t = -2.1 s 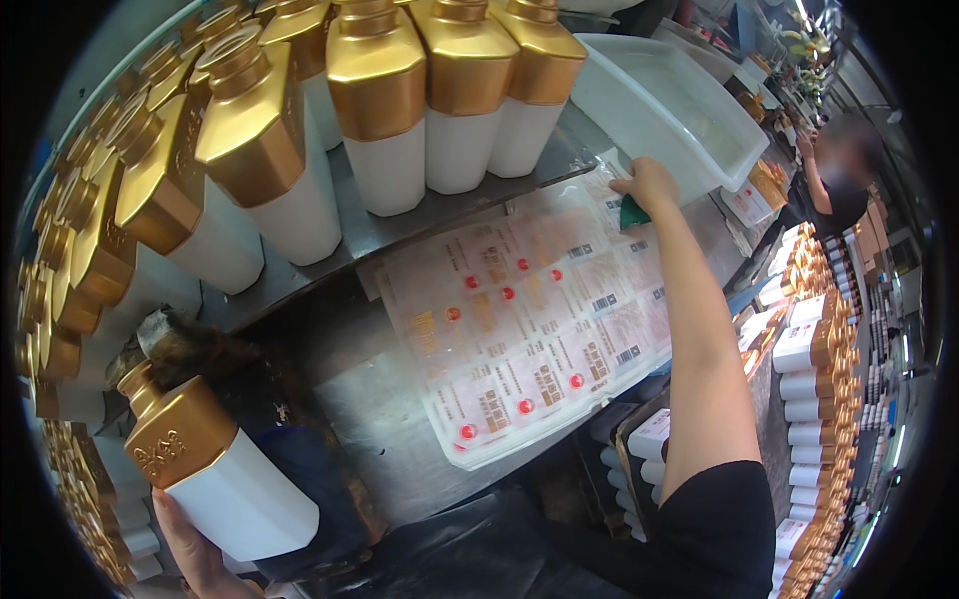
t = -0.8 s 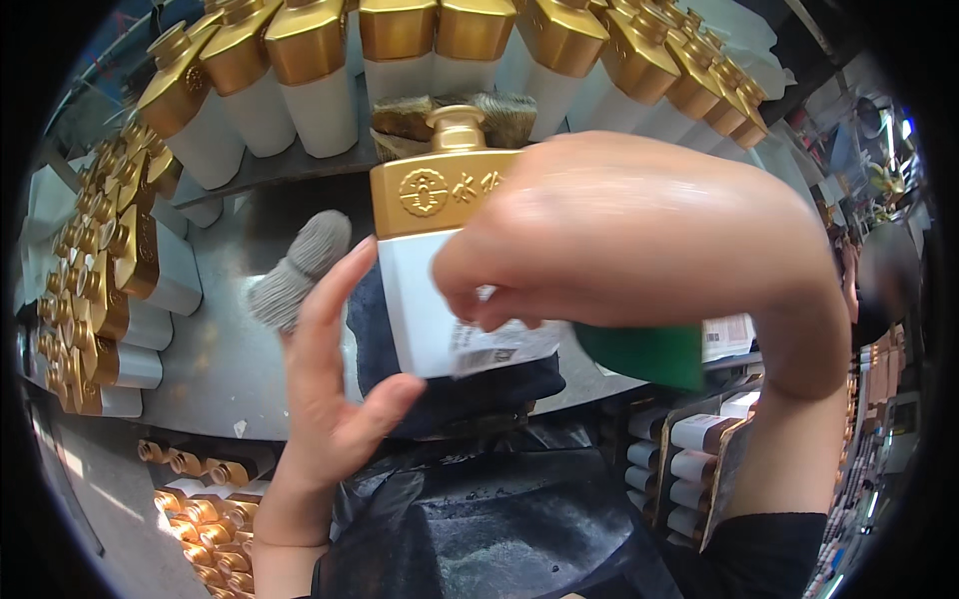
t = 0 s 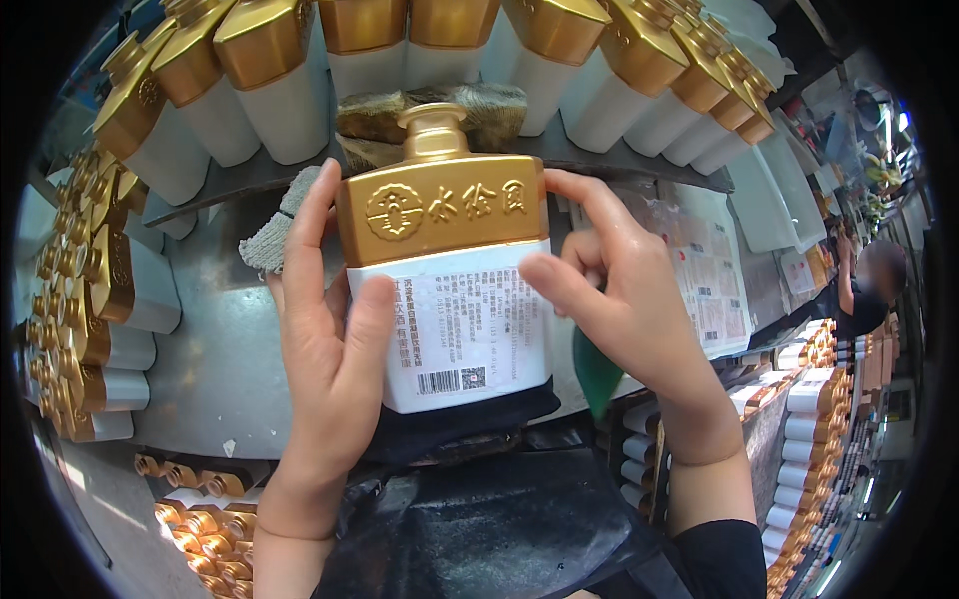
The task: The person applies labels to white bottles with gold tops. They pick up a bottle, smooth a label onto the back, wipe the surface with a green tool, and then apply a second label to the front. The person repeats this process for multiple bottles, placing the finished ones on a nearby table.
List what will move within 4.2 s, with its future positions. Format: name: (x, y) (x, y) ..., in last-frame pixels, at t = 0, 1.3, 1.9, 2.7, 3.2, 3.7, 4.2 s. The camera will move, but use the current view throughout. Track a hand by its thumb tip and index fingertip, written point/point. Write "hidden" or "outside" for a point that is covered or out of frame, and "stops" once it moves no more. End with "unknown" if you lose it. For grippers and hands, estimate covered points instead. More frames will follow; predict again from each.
white bottle with gold top: (448, 270) (452, 269) (449, 269) (451, 266) (454, 268) (458, 268) (471, 263)
green squeegee: (596, 367) (611, 379) (588, 389) (598, 408) (605, 402) (684, 216) hidden
back label with barcode: (462, 329) (459, 327) (460, 324) (461, 323) (469, 327) (478, 329) (486, 320)
left hand: (393, 274)/(332, 172) (359, 285)/(334, 193) (443, 349)/(336, 197) (448, 385)/(335, 214) (453, 392)/(340, 222) (456, 395)/(348, 225) (305, 336)/(314, 257)
right hand: (520, 277)/(549, 184) (548, 262)/(548, 195) (507, 312)/(544, 187) (524, 378)/(554, 201) (528, 367)/(559, 204) (638, 191)/(623, 150) (488, 336)/(442, 319)

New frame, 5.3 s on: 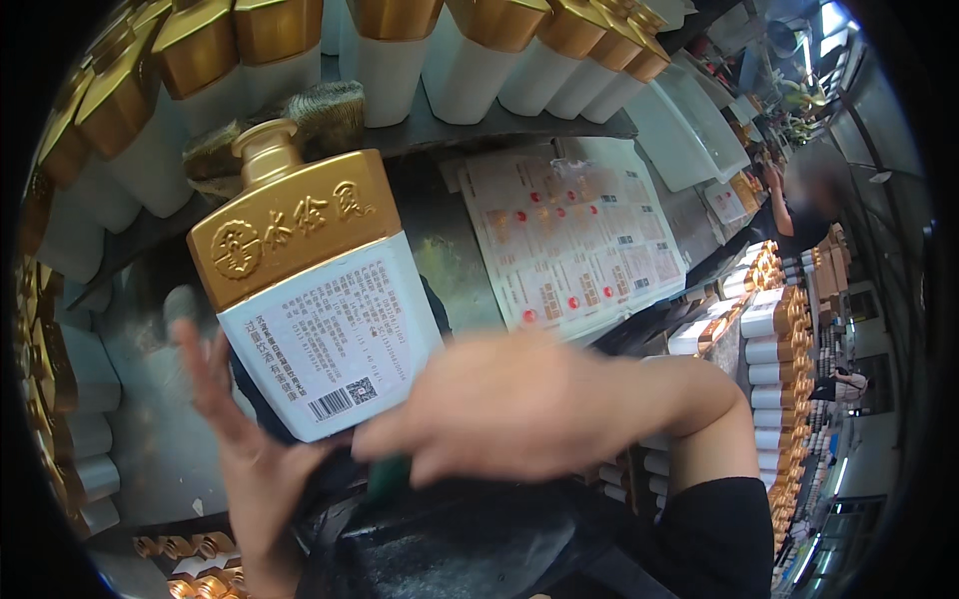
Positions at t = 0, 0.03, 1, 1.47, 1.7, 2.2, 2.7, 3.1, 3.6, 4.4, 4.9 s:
white bottle with gold top: (310, 292) (305, 295) (271, 279) (293, 260) (306, 249) (293, 256) (301, 252) stops
green squeegee: (388, 476) (397, 408) (538, 196) (534, 197) (532, 197) (604, 243) (464, 390) (468, 372) (477, 378) (469, 379) (468, 356)
front label with red logo: hidden hidden hidden hidden hidden (579, 180) (321, 309) stops
left hand: (342, 427)/(167, 313) (355, 412)/(175, 308) (232, 387)/(191, 341) unknown
right hand: (421, 427)/(402, 389) (430, 393)/(402, 347) (504, 188)/(492, 167) (513, 173)/(513, 164) (509, 172)/(509, 161) (580, 187)/(589, 190) (368, 294)/(363, 268) (388, 268)/(409, 187) (381, 311)/(400, 192) (380, 313)/(396, 193) (475, 337)/(488, 313)

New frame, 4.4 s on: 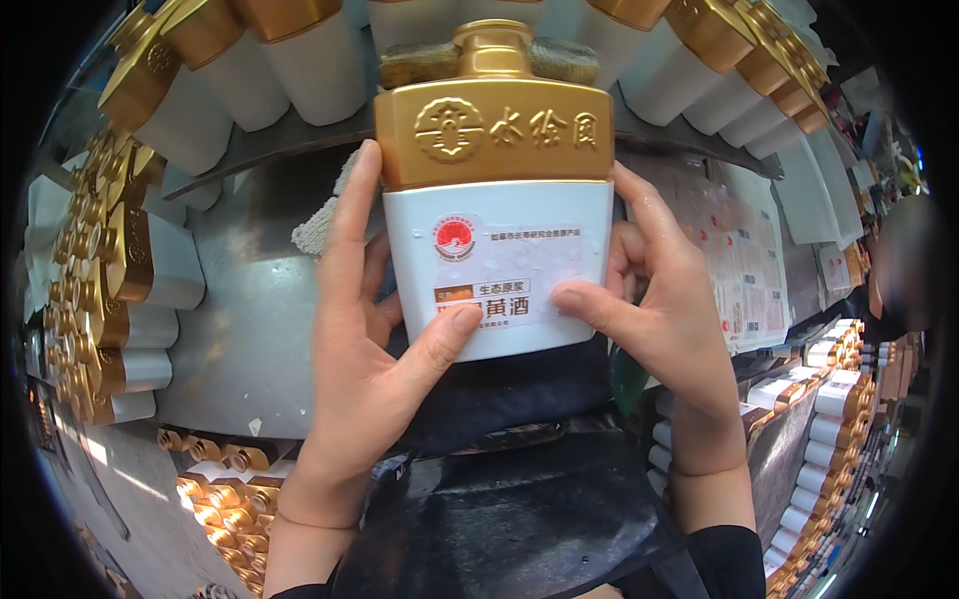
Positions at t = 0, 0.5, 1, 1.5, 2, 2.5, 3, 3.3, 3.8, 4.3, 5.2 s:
white bottle with gold top: (496, 202) (484, 198) (483, 198) (483, 199) (484, 199) (510, 202) (491, 204) (481, 197) (419, 223) (390, 240) (512, 208)
green squeegee: (628, 377) (635, 354) (600, 382) (597, 381) (597, 373) (516, 2) (511, 411) (501, 361) (656, 252) (696, 219) (761, 309)
front label with red logo: (506, 274) (491, 272) (490, 269) (491, 268) (493, 269) (518, 269) (500, 285) (487, 278) (419, 288) (386, 314) (516, 278)
left hand: (489, 305)/(373, 153) (477, 317)/(492, 227) (474, 305)/(497, 223) (476, 304)/(500, 220) (477, 303)/(505, 220) (486, 339)/(367, 172) (315, 272)/(348, 184) (287, 259)/(327, 179) (250, 257)/(276, 200) (262, 229)/(276, 178) (542, 213)/(513, 200)
right hand: (563, 287)/(598, 170) (650, 338)/(662, 317) (608, 365)/(625, 354) (605, 358)/(621, 351) (601, 352)/(619, 348) (539, 97)/(522, 50) (596, 337)/(592, 329) (548, 319)/(545, 285) (559, 409)/(546, 392) (674, 177)/(676, 172) (685, 150)/(619, 170)

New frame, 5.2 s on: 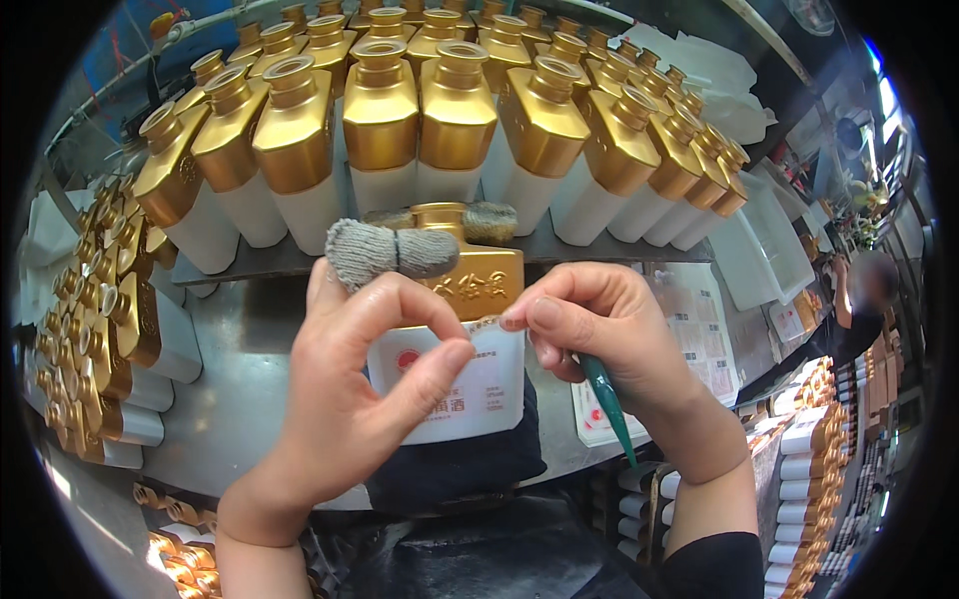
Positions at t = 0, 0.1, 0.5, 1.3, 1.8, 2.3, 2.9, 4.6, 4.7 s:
green squeegee: (605, 397) (582, 388) (534, 346) (544, 317) (544, 314) (566, 313) (557, 291) (569, 279) (568, 281)
small clear neck label: (482, 325) (459, 308) (429, 249) (446, 243) (443, 244) (438, 241) (438, 237) hidden hidden
left hand: (456, 351)/(440, 342) (430, 324)/(408, 324) (395, 254)/(374, 250) (420, 242)/(419, 212) (421, 247)/(420, 215) (413, 231)/(420, 194) (386, 248)/(396, 231) (422, 248)/(425, 227) (443, 256)/(445, 233)
right hand: (540, 308)/(505, 320) (512, 292)/(481, 300) (465, 240)/(473, 251) (474, 237)/(490, 238) (472, 237)/(488, 243) (518, 231)/(527, 224) (472, 242)/(473, 214) (475, 179)/(457, 184) (481, 174)/(461, 180)

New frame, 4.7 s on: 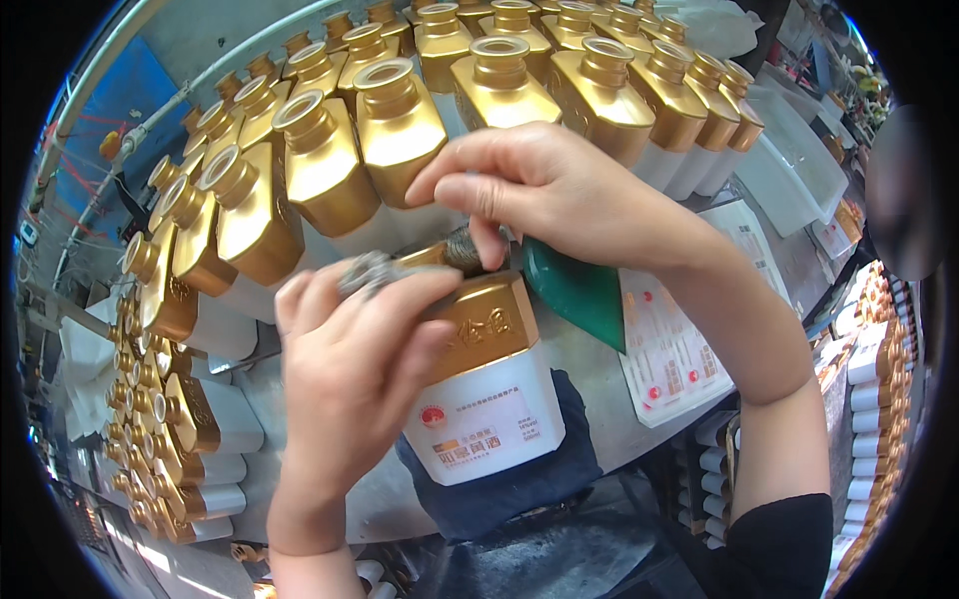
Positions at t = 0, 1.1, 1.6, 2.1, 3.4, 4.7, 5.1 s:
white bottle with gold top: (470, 370) (423, 359) (507, 345) (846, 546) hidden (875, 352) (875, 352)
white bottle with gold top: hidden hidden hidden hidden (208, 397) (388, 387) (382, 403)
green squeegee: (578, 294) (521, 291) (721, 473) hidden (729, 238) (770, 292) (768, 280)
front label with red logo: (481, 425) (456, 412) (641, 515) (843, 540) hidden hidden hidden
left hand: (431, 313)/(430, 281) (298, 351)/(312, 307) (327, 453)/(390, 339) (635, 314)/(631, 268) (236, 398)/(210, 411) (307, 383)/(330, 362) (297, 379)/(313, 356)
right hand: (448, 206)/(435, 213) (411, 257)/(420, 242) (707, 446)/(707, 417) unknown

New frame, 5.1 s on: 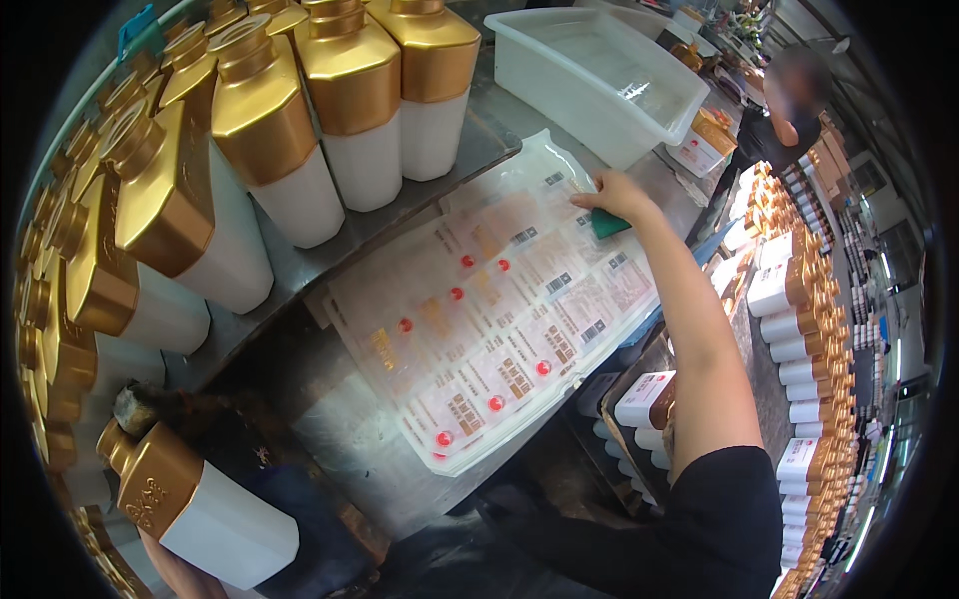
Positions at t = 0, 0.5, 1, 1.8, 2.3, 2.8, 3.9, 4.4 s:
white bottle with gold top: (202, 509) (212, 501) (211, 482) (182, 519) (195, 498) (191, 505) (190, 509) (192, 500)
green squeegee: (608, 223) (603, 212) (477, 513) (294, 575) (345, 565) (306, 543) (307, 540) (352, 569)
back label with barcode: hidden hidden (335, 443) (219, 553) (234, 534) (227, 536) (222, 540) (225, 532)
left hand: (131, 519)/(141, 486) (142, 557)/(115, 522) (287, 552)/(185, 509) (213, 545)/(118, 486) (244, 562)/(131, 493) (172, 523)/(113, 479) (153, 537)/(118, 480) (226, 578)/(138, 492)
right hand: (573, 201)/(600, 196) (592, 161)/(597, 164) (369, 445)/(342, 423) (207, 512)/(182, 444) (273, 525)/(220, 422) (193, 500)/(212, 404) (191, 478)/(203, 412) (282, 531)/(220, 423)

